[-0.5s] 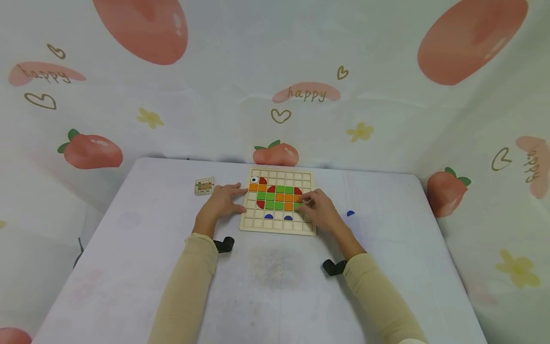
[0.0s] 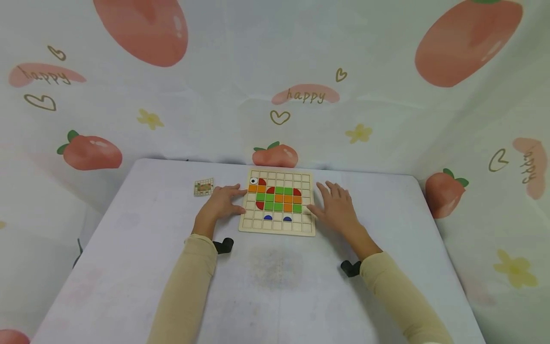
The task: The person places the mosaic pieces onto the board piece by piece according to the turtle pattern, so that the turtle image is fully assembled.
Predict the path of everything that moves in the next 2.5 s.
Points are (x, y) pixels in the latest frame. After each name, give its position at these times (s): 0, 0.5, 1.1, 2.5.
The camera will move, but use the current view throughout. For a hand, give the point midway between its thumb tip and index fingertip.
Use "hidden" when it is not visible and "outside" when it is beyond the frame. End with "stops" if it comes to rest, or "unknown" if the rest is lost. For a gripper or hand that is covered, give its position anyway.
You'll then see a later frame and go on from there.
blue semicircle mosaic piece: (350, 214) (350, 214) (350, 214) (322, 198)
right hand: (312, 195) (335, 201) (349, 211) (322, 199)

